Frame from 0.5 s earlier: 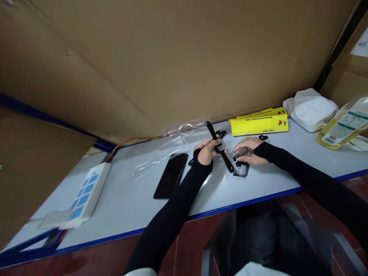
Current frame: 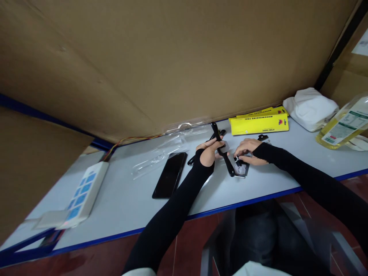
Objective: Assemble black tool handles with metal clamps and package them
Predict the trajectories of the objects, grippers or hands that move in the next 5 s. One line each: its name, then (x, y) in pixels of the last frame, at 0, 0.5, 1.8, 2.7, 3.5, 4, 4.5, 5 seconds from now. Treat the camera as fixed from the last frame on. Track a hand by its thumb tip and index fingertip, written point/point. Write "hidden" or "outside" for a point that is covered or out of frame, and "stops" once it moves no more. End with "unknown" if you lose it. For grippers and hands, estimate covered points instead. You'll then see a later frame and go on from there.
black two-handled spokeshave body: (223, 150) (222, 150) (226, 150) (229, 150) (231, 149) (230, 143) stops
small black metal clamp plate: (238, 160) (237, 158) (234, 156) (230, 148) (229, 146) (230, 142) stops
left hand: (226, 142)/(222, 139) (226, 142)/(222, 139) (228, 142)/(224, 140) (228, 144)/(225, 140) (230, 150)/(228, 140) (230, 146)/(225, 136) (231, 144)/(224, 136) (230, 142)/(224, 136)
right hand: (240, 157)/(235, 158) (240, 152)/(240, 153) (236, 159)/(234, 153) (232, 146)/(236, 146) (231, 147)/(235, 144) (231, 146)/(235, 140) stops

